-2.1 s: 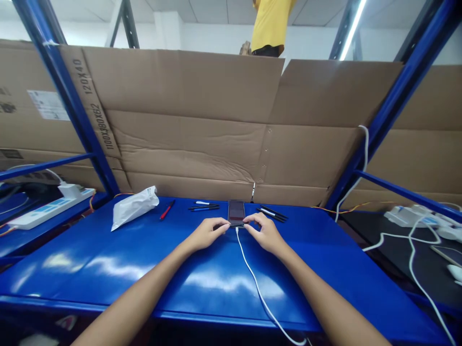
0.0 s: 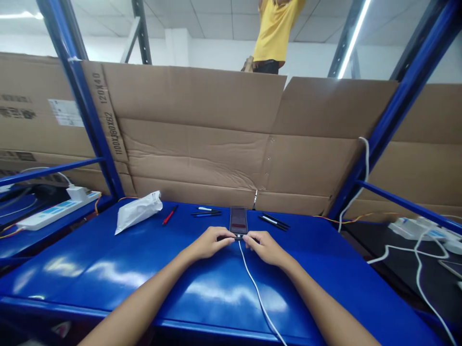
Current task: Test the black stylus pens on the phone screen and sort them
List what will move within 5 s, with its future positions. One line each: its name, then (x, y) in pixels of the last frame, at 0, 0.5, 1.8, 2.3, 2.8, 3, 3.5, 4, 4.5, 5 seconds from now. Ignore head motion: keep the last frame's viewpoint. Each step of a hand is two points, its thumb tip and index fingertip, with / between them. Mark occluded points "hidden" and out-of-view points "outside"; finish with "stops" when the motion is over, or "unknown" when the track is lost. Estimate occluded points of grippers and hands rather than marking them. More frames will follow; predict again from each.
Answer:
black stylus pen: (237, 237) (234, 235) (264, 219) (270, 223) (268, 223) (268, 223) (271, 225) stops
blue pen: (206, 215) (206, 215) (206, 215) (206, 215) (211, 215) (210, 216) (239, 229) (243, 233) stops
left hand: (234, 240)/(238, 239) (232, 230)/(229, 216) (212, 221)/(212, 211) (203, 220)/(201, 213) (202, 218)/(199, 215) (202, 217)/(199, 218) (223, 222)/(218, 234) (234, 236)/(236, 237) (230, 229)/(226, 242) (232, 234)/(230, 240)
right hand: (243, 235)/(248, 248) (238, 240)/(241, 256) (266, 219)/(264, 223) (277, 227)/(278, 227) (274, 223)/(276, 227) (274, 222)/(274, 226) (247, 235)/(242, 233) (248, 230)/(253, 243) (247, 232)/(248, 241) (249, 229)/(257, 244)

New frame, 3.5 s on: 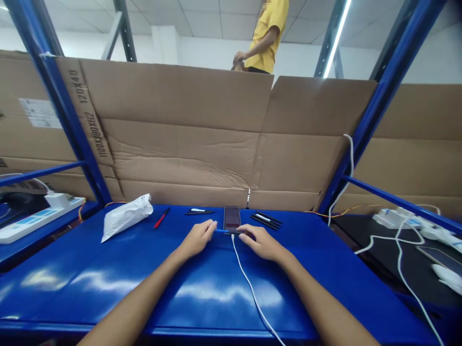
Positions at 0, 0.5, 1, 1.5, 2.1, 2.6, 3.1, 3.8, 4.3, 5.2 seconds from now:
blue pen: (226, 231) (231, 235) (229, 233) (231, 233) (231, 234) (230, 235) (229, 237) (220, 234) (216, 235) hidden
left hand: (217, 223)/(211, 236) (227, 237)/(229, 238) (223, 230)/(219, 243) (225, 235)/(224, 241) (225, 233)/(224, 240) (224, 232)/(218, 246) (226, 239)/(226, 245) (217, 226)/(209, 242) (217, 226)/(216, 234) (221, 236)/(217, 232)
right hand: (240, 235)/(236, 233) (241, 230)/(247, 242) (240, 232)/(242, 241) (242, 229)/(250, 243) (240, 233)/(243, 242) (237, 238)/(238, 241) (238, 239)/(236, 239) (241, 235)/(236, 235) (249, 226)/(246, 229) (249, 237)/(247, 237)

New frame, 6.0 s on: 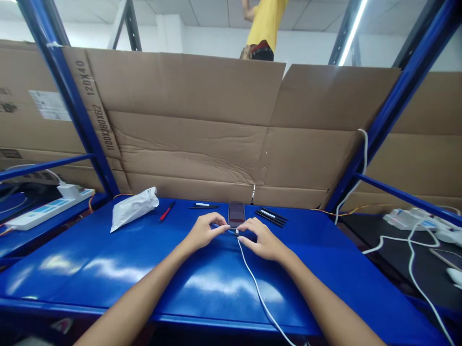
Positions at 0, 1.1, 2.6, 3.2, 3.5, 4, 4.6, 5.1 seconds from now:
blue pen: (232, 231) (234, 232) (231, 223) (234, 219) (237, 225) (237, 233) (240, 250) (238, 251)
left hand: (229, 226)/(225, 227) (232, 229)/(229, 230) (224, 219)/(219, 227) (225, 221)/(228, 218) (226, 223)/(229, 220) (229, 237)/(231, 234) (237, 251)/(242, 245) (232, 238)/(234, 237)
right hand: (241, 238)/(237, 233) (238, 238)/(233, 232) (244, 230)/(243, 232) (251, 226)/(247, 224) (249, 229)/(244, 227) (247, 234)/(244, 233) (246, 236)/(240, 236) (247, 233)/(244, 230)

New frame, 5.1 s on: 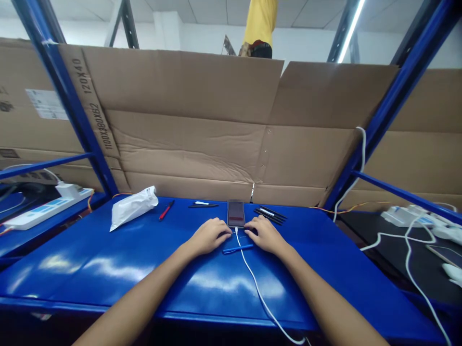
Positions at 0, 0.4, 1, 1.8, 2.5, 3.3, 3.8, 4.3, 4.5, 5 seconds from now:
left hand: (231, 236)/(233, 236) (233, 239)/(235, 238) (230, 231)/(235, 230) (233, 230)/(231, 232) (234, 234)/(235, 233) (222, 229)/(222, 228) (221, 227)/(219, 230) (226, 229)/(224, 232) (229, 230)/(226, 233) (234, 238)/(232, 238)
right hand: (247, 231)/(244, 229) (246, 232)/(246, 232) (251, 224)/(243, 220) (244, 226)/(243, 227) (238, 234)/(236, 234) (247, 234)/(247, 236) (247, 231)/(246, 234) (244, 233)/(241, 235) (242, 233)/(239, 234) (257, 223)/(256, 226)

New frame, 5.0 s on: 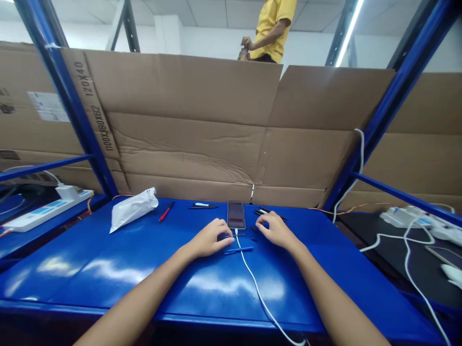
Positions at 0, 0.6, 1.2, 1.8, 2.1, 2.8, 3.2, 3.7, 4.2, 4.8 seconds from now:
blue pen: (238, 250) (233, 229) (235, 226) (235, 227) (234, 230) (229, 229) (226, 225) stops
left hand: (234, 239)/(232, 240) (230, 231)/(228, 229) (227, 228)/(227, 227) (229, 230)/(229, 229) (230, 233)/(233, 233) (227, 225)/(225, 235) (223, 221)/(222, 230) stops
right hand: (257, 224)/(256, 227) (254, 225)/(251, 225) (250, 226)/(247, 226) (245, 228)/(242, 228) (241, 233)/(238, 233) (244, 225)/(243, 229) (232, 241)/(230, 243) (232, 240)/(224, 238) (234, 240)/(229, 241) (240, 228)/(241, 227)

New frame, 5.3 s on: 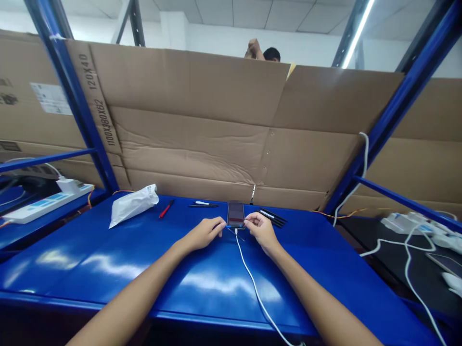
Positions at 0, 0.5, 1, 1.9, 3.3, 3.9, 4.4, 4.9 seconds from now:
left hand: (226, 223)/(223, 234) (225, 222)/(223, 230) (221, 218)/(220, 225) (221, 221)/(220, 227) (227, 226)/(228, 229) (229, 225)/(227, 231) (231, 227)/(230, 228) (231, 228)/(230, 228)
right hand: (243, 221)/(246, 220) (239, 224)/(241, 225) (243, 237)/(243, 237) (255, 230)/(255, 232) (251, 231)/(249, 231) (245, 227)/(244, 225) (243, 225)/(243, 229) (245, 224)/(249, 235)

